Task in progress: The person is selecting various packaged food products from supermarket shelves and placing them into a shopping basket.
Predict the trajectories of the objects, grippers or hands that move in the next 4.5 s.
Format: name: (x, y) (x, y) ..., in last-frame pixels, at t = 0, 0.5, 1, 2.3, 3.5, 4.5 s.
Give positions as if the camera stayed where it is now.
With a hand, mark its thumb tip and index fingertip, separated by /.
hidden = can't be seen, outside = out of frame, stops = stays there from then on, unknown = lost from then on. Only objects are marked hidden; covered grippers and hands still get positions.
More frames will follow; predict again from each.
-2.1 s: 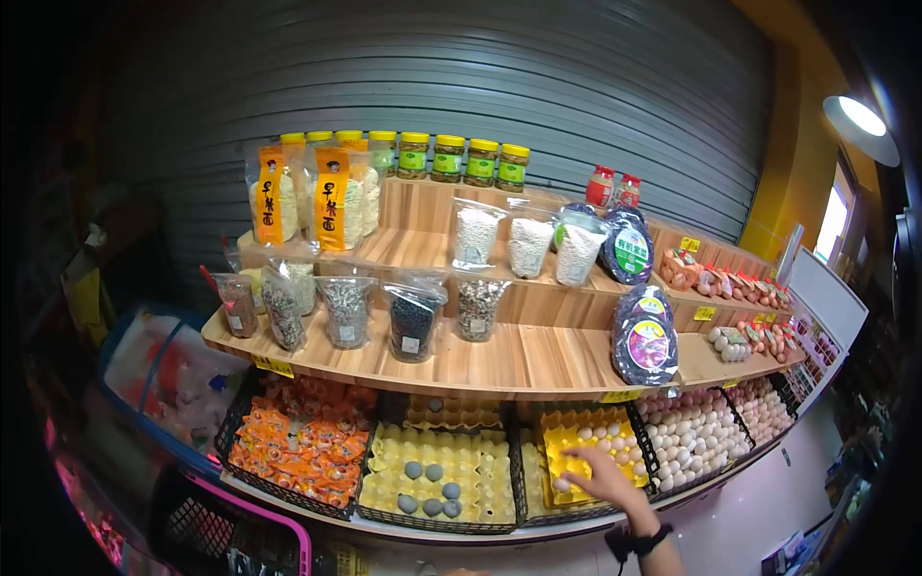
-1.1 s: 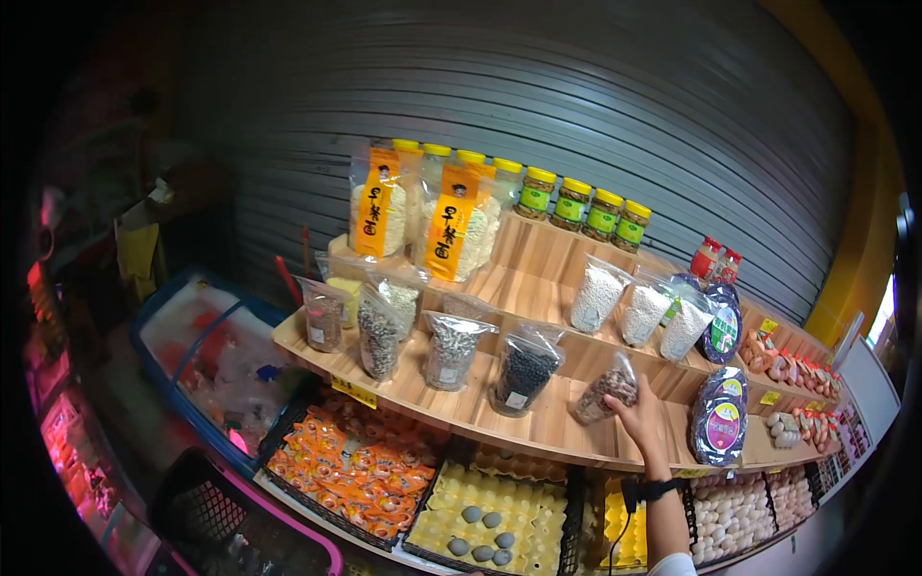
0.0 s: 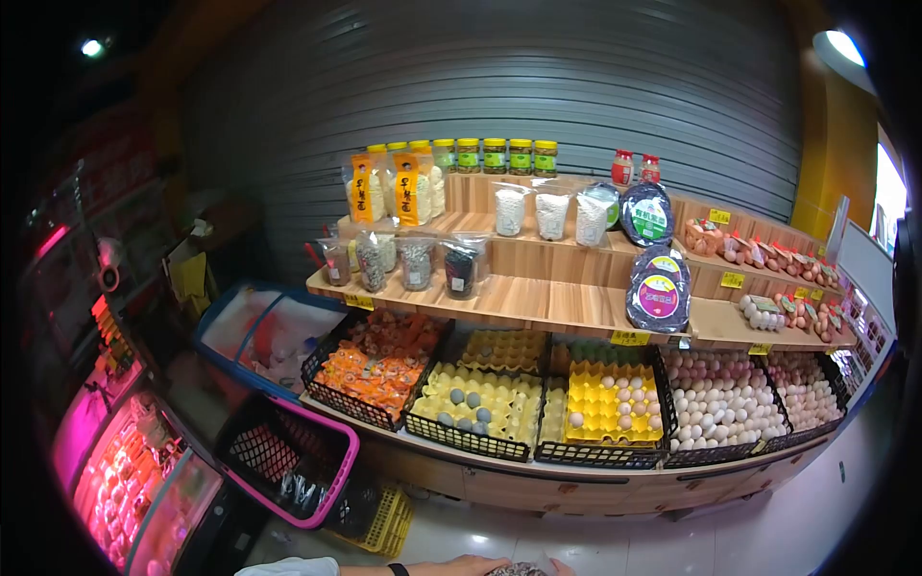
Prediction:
clear pouch of speckled brown beans: (519, 570) outside outside (243, 530) (353, 475) (298, 438)
left hand: outside/(509, 568) outside outside (246, 552)/(257, 541) (222, 502)/(228, 496) (243, 491)/(250, 491)
right hand: outside/(546, 563) outside outside (257, 554)/(262, 540) (356, 478)/(367, 484) (288, 476)/(298, 470)

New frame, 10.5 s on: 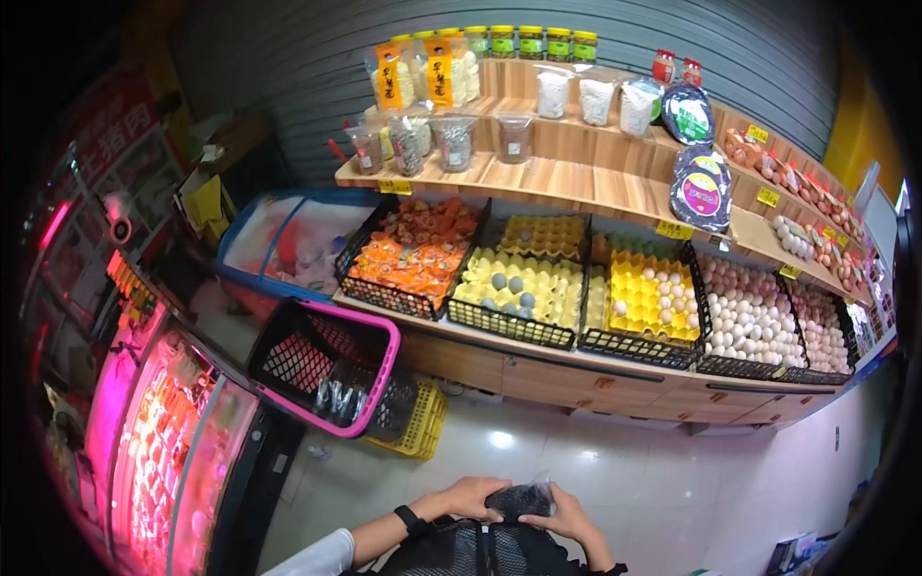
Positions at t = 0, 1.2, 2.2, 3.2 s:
clear pouch of black beans: (520, 501) (319, 553) (289, 434) (380, 375)
left hand: (501, 521)/(510, 488) (320, 569)/(314, 546) (280, 445)/(287, 424) (249, 429)/(253, 428)
right hand: (522, 518)/(540, 490) (307, 556)/(300, 538) (282, 435)/(294, 415) (373, 372)/(383, 374)

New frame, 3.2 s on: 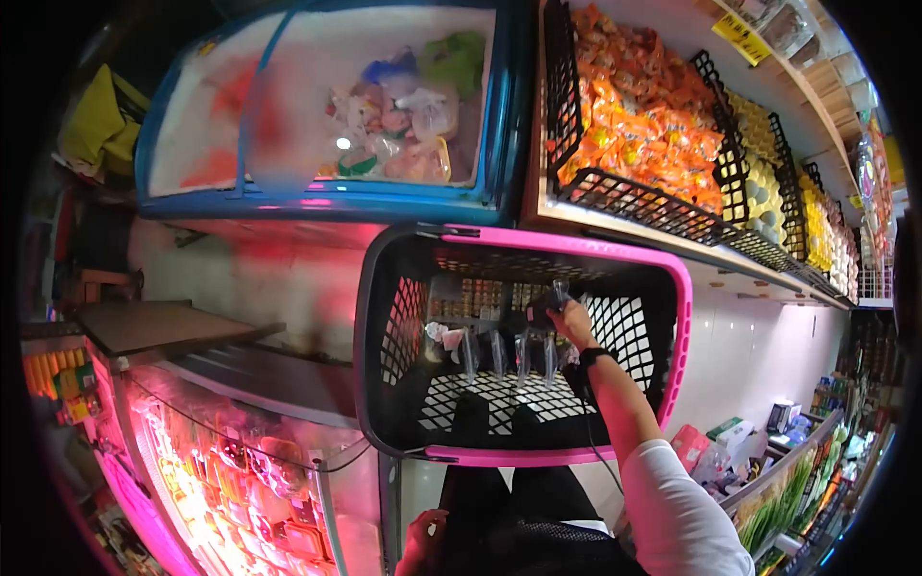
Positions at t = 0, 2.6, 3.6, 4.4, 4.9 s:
left hand: (444, 520)/(446, 512) (667, 409)/(662, 405) (786, 372)/(782, 368) (829, 352)/(825, 348) (810, 313)/(805, 310)
right hand: (548, 312)/(560, 309) (691, 454)/(691, 446) (786, 374)/(786, 365) (833, 366)/(832, 361) (863, 251)/(862, 242)

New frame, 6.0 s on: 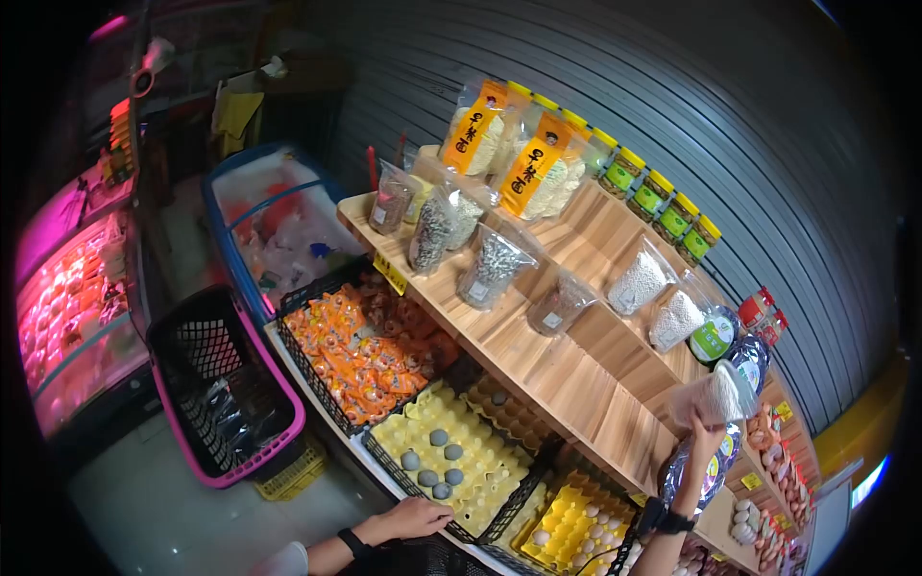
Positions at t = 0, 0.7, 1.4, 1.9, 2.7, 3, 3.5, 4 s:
clear pouch of white grains: (715, 399) outside outside hidden (135, 557) (132, 513) (117, 450) (208, 371)
left hand: (448, 518)/(450, 516) outside outside unknown
right hand: (689, 411)/(710, 402) outside outside unknown

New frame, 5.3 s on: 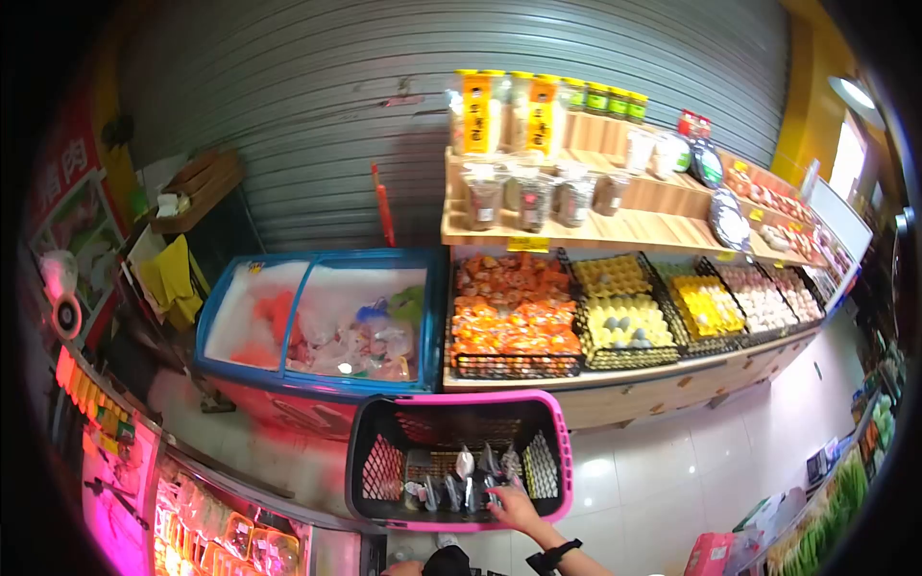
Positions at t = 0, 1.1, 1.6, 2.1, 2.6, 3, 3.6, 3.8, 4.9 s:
clear pouch of white grains: (664, 156) (664, 156) (664, 156) (664, 156) (664, 156) (664, 156) (664, 156) (664, 156) (760, 265)

